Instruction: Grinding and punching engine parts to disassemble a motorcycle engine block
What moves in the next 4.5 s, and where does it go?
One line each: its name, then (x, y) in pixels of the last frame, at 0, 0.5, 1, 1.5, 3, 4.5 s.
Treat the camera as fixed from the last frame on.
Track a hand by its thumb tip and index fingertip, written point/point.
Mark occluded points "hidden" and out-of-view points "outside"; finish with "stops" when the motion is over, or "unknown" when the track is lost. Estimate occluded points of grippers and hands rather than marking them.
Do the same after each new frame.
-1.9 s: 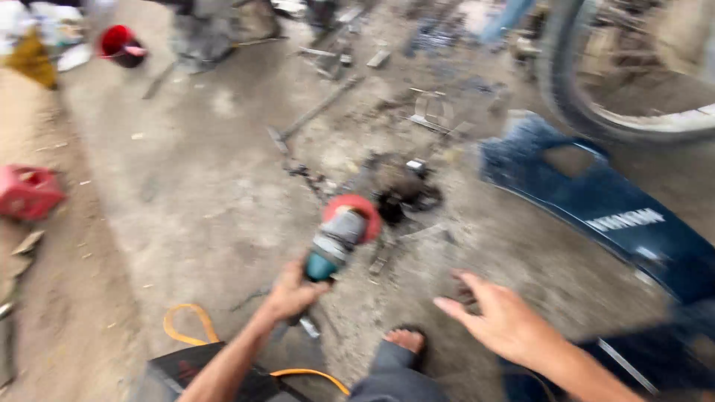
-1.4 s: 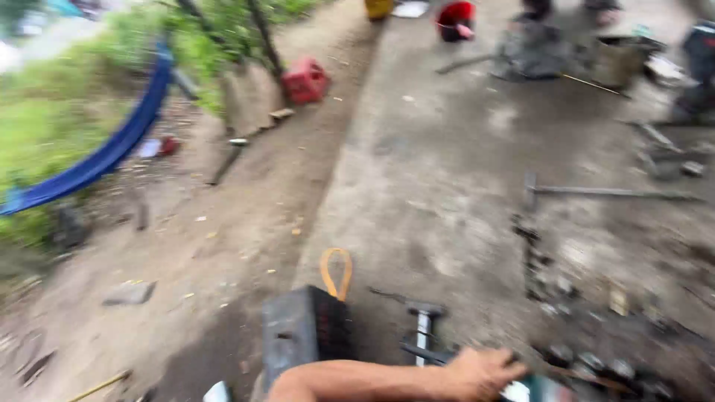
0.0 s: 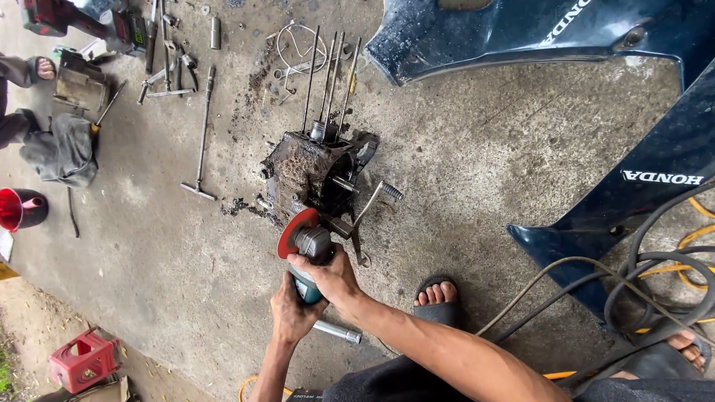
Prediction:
left hand: (323, 296)/(296, 273) (325, 296)/(299, 268) (329, 294)/(302, 265) (327, 292)/(301, 261) (326, 293)/(301, 258) (331, 287)/(307, 260)
right hand: (292, 260)/(312, 248) (295, 259)/(317, 245) (297, 256)/(320, 241) (297, 257)/(322, 238) (296, 259)/(328, 244) (299, 258)/(356, 226)

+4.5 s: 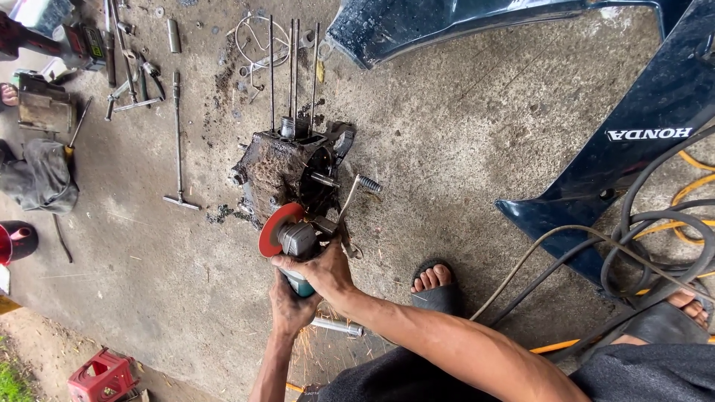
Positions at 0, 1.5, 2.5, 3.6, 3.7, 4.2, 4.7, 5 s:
right hand: (278, 261)/(337, 220) (278, 264)/(322, 225) (279, 264)/(318, 229) (279, 264)/(317, 226) (279, 264)/(318, 225) (279, 263)/(317, 227) (280, 263)/(319, 221) (281, 262)/(316, 230)

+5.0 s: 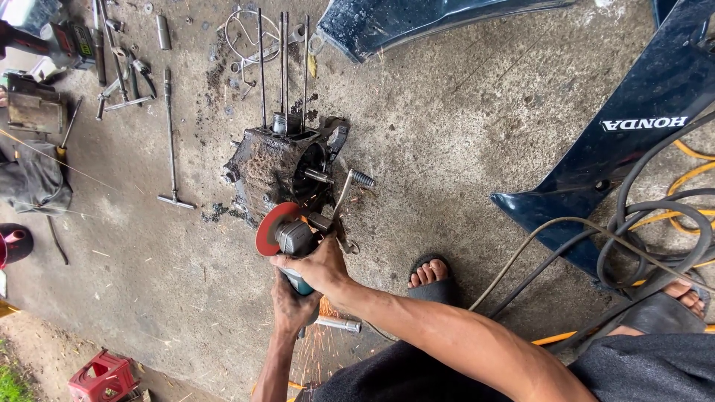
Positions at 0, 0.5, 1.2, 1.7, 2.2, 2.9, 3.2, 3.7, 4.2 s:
angle grinder: (292, 246) (293, 246) (286, 277) (302, 249) (301, 255) (280, 316) (338, 253) (500, 98) (511, 88)
left hand: (320, 283)/(290, 257) (321, 284)/(293, 260) (316, 309)/(288, 286) (327, 286)/(299, 268) (330, 295)/(296, 278) (305, 336)/(293, 315) (354, 291)/(336, 255) (497, 154)/(466, 129) (495, 131)/(475, 113)
right hand: (274, 260)/(309, 228) (275, 259)/(311, 224) (266, 299)/(297, 261) (292, 260)/(316, 239) (281, 269)/(306, 247) (342, 300)/(344, 261) (470, 171)/(486, 146) outside (485, 210)/(492, 201)

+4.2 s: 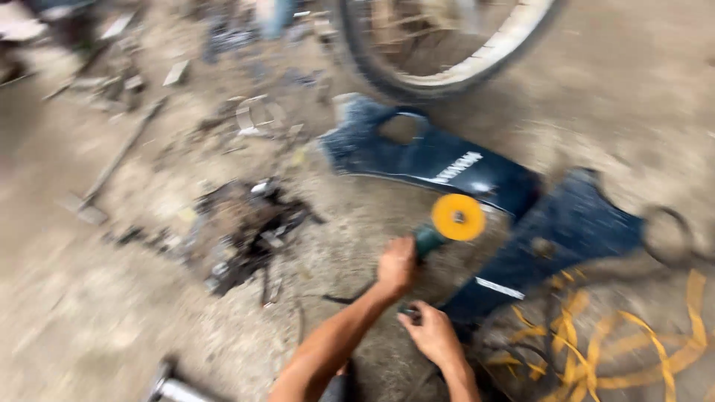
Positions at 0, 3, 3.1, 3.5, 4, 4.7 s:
metal hammer: (177, 387) (177, 387) (177, 387) outside (163, 399) (190, 368)
left hand: (419, 259)/(410, 241) (246, 389)/(230, 377) (190, 394)/(166, 393) (198, 384)/outside (202, 391)/outside (228, 365)/(229, 355)

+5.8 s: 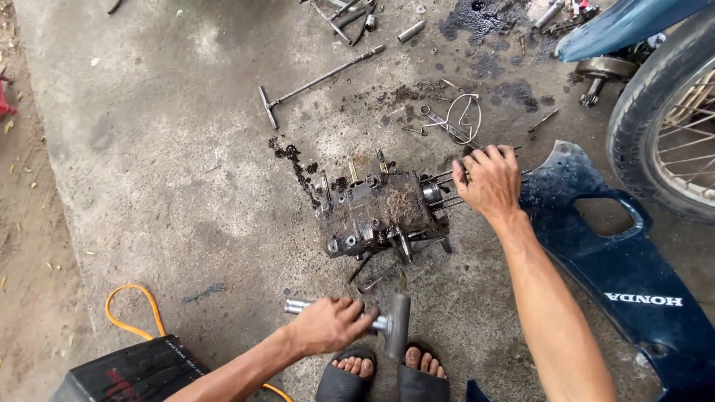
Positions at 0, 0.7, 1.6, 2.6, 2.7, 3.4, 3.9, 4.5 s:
metal hammer: (363, 322) (229, 265) (222, 260) stops
T-handle socket wrench: (344, 9) (344, 9) (344, 9) (344, 9) (344, 9) (344, 9) (274, 41) (382, 286)
left hand: (362, 330)/(371, 310) (232, 268)/(223, 269) (317, 164)/(316, 169) (288, 106)/(277, 91) (312, 88)/(309, 67) (329, 66)/(333, 66) (259, 15)/(269, 9) (282, 216)/(302, 167)
right hand: (455, 163)/(468, 171) (443, 159)/(460, 167) (431, 149)/(445, 153) (438, 154)/(451, 156) (436, 154)/(449, 160) (427, 147)/(434, 152) (426, 146)/(434, 156) (376, 294)/(358, 277)

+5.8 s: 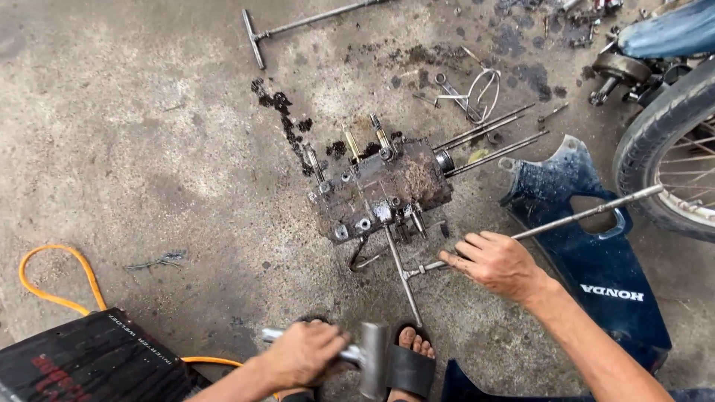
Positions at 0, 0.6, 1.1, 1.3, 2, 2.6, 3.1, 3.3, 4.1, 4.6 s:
metal hammer: (344, 353) (388, 353) (390, 362) (396, 365) (385, 384) (377, 368) (376, 369) (377, 370) (391, 370) (387, 361)
T-handle socket wrench: (525, 234) (522, 234) (516, 232) (516, 235) (518, 260) (528, 237) (518, 239) (519, 237) (513, 235) (516, 223)
left hand: (351, 363)/(347, 340) (398, 364)/(405, 339) (400, 373)/(406, 350) (398, 372)/(416, 361) (391, 401)/(402, 375) (384, 383)/(389, 352) (382, 384)/(387, 355) (385, 386)/(390, 357) (397, 381)/(413, 372) (398, 372)/(408, 356)
right hand: (463, 254)/(442, 251) (456, 252)/(446, 249) (458, 249)/(441, 245) (455, 257)/(441, 250) (469, 281)/(452, 273) (455, 271)/(452, 252) (455, 275)/(445, 253) (444, 271)/(446, 255) (443, 266)/(443, 252) (442, 250)/(447, 240)

